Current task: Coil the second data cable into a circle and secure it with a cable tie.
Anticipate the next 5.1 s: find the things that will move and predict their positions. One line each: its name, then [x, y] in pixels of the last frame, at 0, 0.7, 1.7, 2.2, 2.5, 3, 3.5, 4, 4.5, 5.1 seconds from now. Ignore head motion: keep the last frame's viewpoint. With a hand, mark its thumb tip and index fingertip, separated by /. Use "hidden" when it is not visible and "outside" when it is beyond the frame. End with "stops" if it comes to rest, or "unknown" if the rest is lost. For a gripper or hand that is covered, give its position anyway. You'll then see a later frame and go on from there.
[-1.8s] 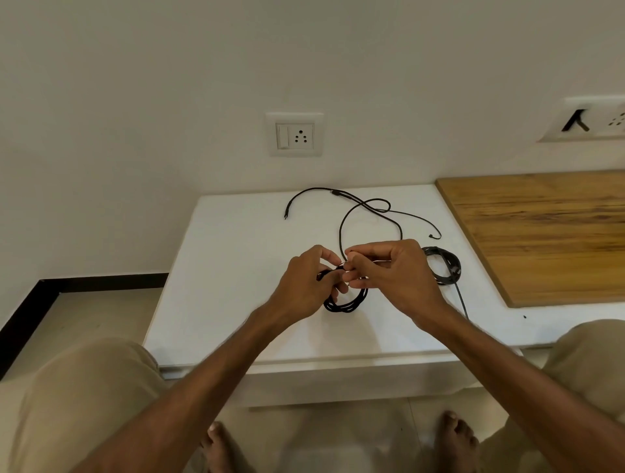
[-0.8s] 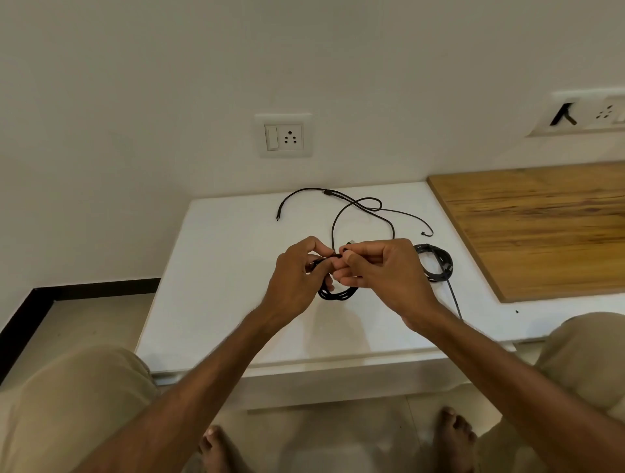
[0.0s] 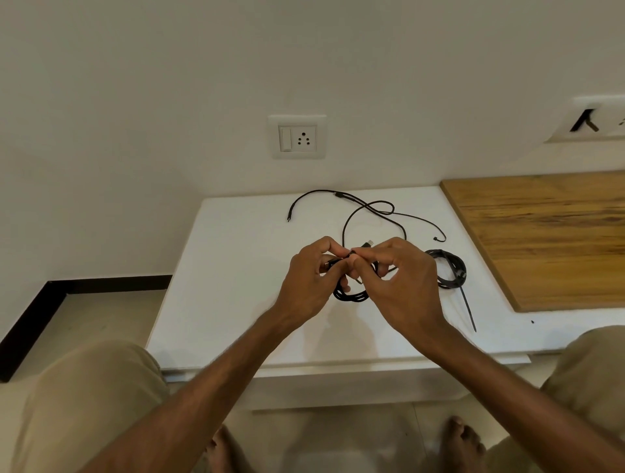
coiled black data cable: [352, 281] [349, 283] [350, 285] [346, 279] [346, 281] [346, 282] [348, 283] [349, 285] [346, 280] [338, 281]
black cable tie: [355, 257] [355, 277] [355, 280] [350, 275] [350, 277] [350, 278] [350, 278] [349, 277] [351, 261] [345, 262]
left hand: [351, 256]/[347, 262] [348, 258]/[345, 263] [349, 260]/[349, 266] [343, 255]/[345, 263] [344, 256]/[346, 263] [346, 257]/[348, 264] [346, 259]/[349, 265] [349, 262]/[348, 266] [349, 260]/[351, 259] [337, 258]/[343, 258]

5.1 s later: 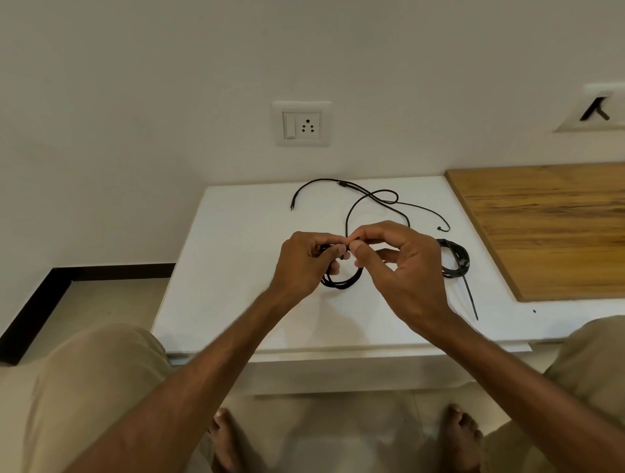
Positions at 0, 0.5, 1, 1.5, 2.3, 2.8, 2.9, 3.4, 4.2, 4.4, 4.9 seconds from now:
coiled black data cable: [341, 268] [351, 276] [353, 277] [352, 283] [353, 286] [353, 284] [354, 284] [348, 288] [350, 279] stops
black cable tie: [349, 249] [351, 272] [357, 280] [375, 289] [361, 250] [357, 304] [352, 306] [335, 243] [360, 281] [356, 293] [351, 294]
left hand: [340, 245]/[347, 246] [343, 251]/[353, 247] [346, 249]/[353, 251] [348, 255]/[356, 250] [344, 246]/[348, 248] [344, 259]/[348, 261] [345, 261]/[349, 263] [339, 256]/[339, 261] [345, 260]/[345, 257] [347, 263]/[345, 260] [348, 259]/[349, 255]
right hand: [360, 242]/[355, 238] [356, 261]/[354, 244] [361, 257]/[352, 255] [357, 259]/[348, 263] [359, 267]/[348, 265] [354, 266]/[345, 264] [356, 266]/[348, 269] [355, 276]/[346, 272] [353, 264]/[348, 254] [354, 267]/[349, 260] [358, 262]/[356, 259]

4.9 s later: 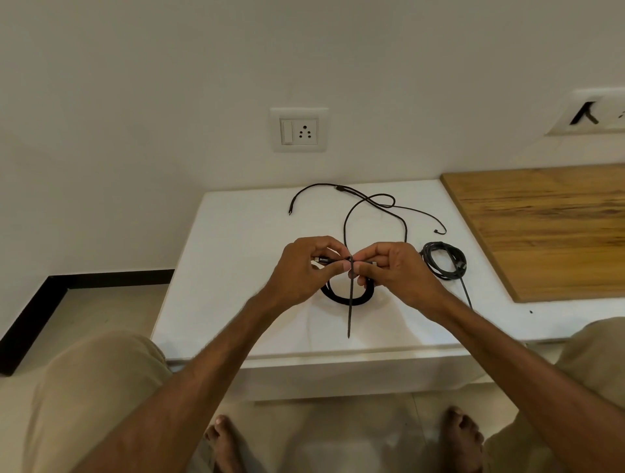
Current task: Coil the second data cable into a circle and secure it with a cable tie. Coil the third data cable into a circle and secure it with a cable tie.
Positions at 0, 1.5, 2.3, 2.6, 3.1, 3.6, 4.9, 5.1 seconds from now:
coiled black data cable: [348, 283] [353, 287] [349, 279] [350, 268] [405, 241] [467, 248] [462, 247] [462, 247]
black cable tie: [351, 297] [351, 308] [351, 313] [360, 302] [408, 270] [466, 276] stops
long black data cable: [364, 200] [364, 200] [364, 200] [364, 200] [364, 200] [364, 200] [349, 251] [346, 257]
left hand: [347, 263]/[348, 259] [343, 267]/[350, 262] [346, 263]/[338, 261] [347, 254]/[338, 253] [341, 255]/[342, 256] [338, 265]/[345, 256] [339, 303]/[334, 303] [324, 286]/[326, 284]
right hand: [357, 266]/[354, 263] [357, 270]/[356, 267] [360, 262]/[356, 257] [366, 268]/[362, 265] [427, 242]/[424, 237] [488, 252]/[485, 254] [359, 285]/[352, 285] [351, 293]/[352, 296]

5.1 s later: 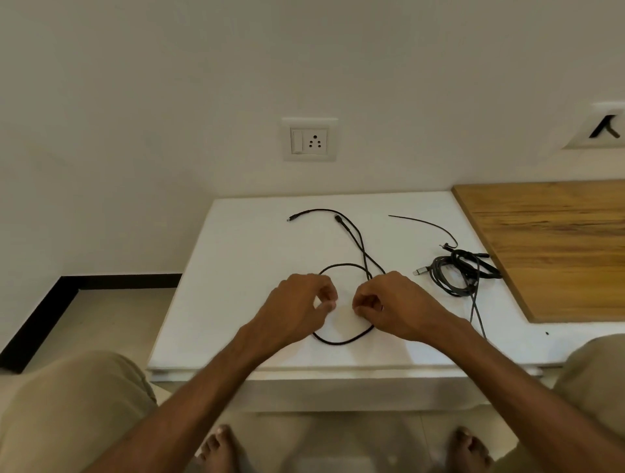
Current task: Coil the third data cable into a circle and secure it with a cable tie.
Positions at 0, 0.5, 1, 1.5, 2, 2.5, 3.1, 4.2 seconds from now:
long black data cable: [353, 269] [352, 271] [361, 284] [360, 285] [364, 278] [376, 288] [365, 297] [375, 305]
left hand: [330, 298]/[332, 297] [333, 271]/[339, 267] [337, 266]/[338, 255] [308, 248]/[309, 250] [329, 243]/[326, 273] [332, 247]/[357, 242] [331, 226]/[344, 200] [338, 271]/[355, 255]
right hand: [358, 307]/[359, 309] [354, 269]/[360, 281] [373, 272]/[378, 263] [378, 270]/[369, 260] [374, 263]/[376, 238] [380, 243]/[370, 249] [354, 265]/[346, 268] [354, 285]/[348, 278]

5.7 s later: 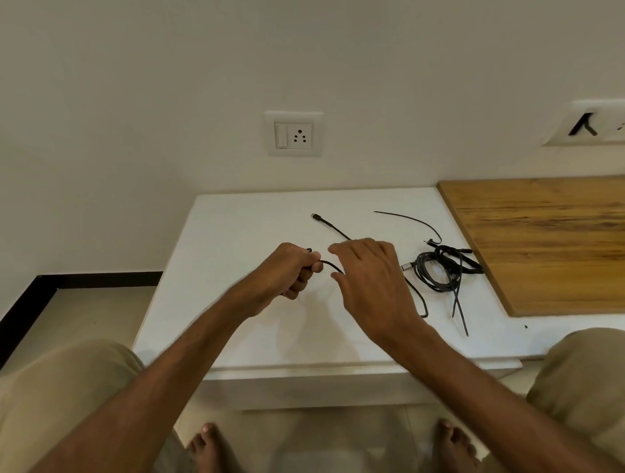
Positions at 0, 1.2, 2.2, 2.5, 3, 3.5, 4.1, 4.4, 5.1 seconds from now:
long black data cable: [335, 266] [314, 274] [312, 280] [323, 267] [320, 255] [325, 265] [336, 270] [349, 250] [302, 255]
left hand: [314, 256]/[312, 273] [331, 245]/[318, 261] [310, 223]/[313, 255] [307, 223]/[314, 252] [304, 241]/[310, 248] [319, 246]/[316, 268] [312, 246]/[305, 270] [337, 245]/[305, 266] [303, 212]/[285, 240]
right hand: [339, 286]/[335, 257] [355, 272]/[336, 280] [310, 319]/[324, 330] [335, 279]/[345, 296] [356, 256]/[340, 261] [348, 245]/[347, 254] [357, 286]/[345, 296] [363, 262]/[351, 270] [332, 291]/[317, 296]

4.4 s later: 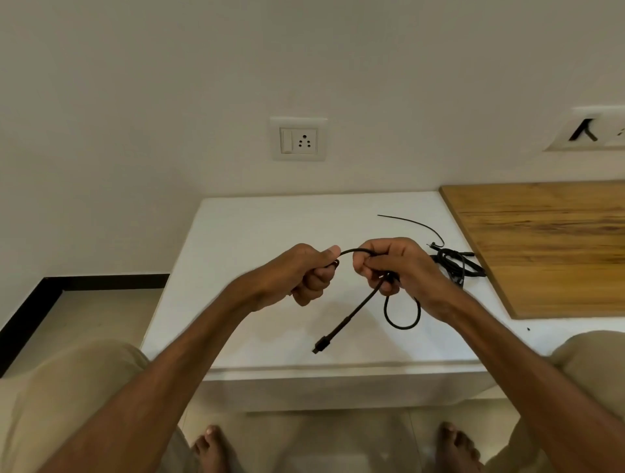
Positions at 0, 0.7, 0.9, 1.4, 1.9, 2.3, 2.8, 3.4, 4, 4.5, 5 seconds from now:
long black data cable: [353, 253] [307, 258] [305, 253] [269, 229] [291, 240] [301, 250] [315, 272] [286, 256] [288, 248] [290, 250] [287, 253]
left hand: [342, 247]/[311, 268] [310, 215]/[292, 242] [304, 210]/[290, 239] [255, 191]/[251, 219] [284, 204]/[278, 233] [299, 214]/[291, 242] [326, 234]/[304, 257] [288, 224]/[279, 242] [286, 213]/[277, 233] [284, 208]/[284, 237] [289, 208]/[309, 249]
right hand: [367, 264]/[356, 272] [336, 293]/[322, 298] [328, 296]/[311, 295] [341, 296]/[315, 300] [346, 268]/[333, 259] [355, 258]/[360, 243] [345, 260]/[335, 258] [363, 277]/[340, 274] [352, 260]/[342, 279] [328, 291]/[307, 295] [357, 259]/[341, 267]

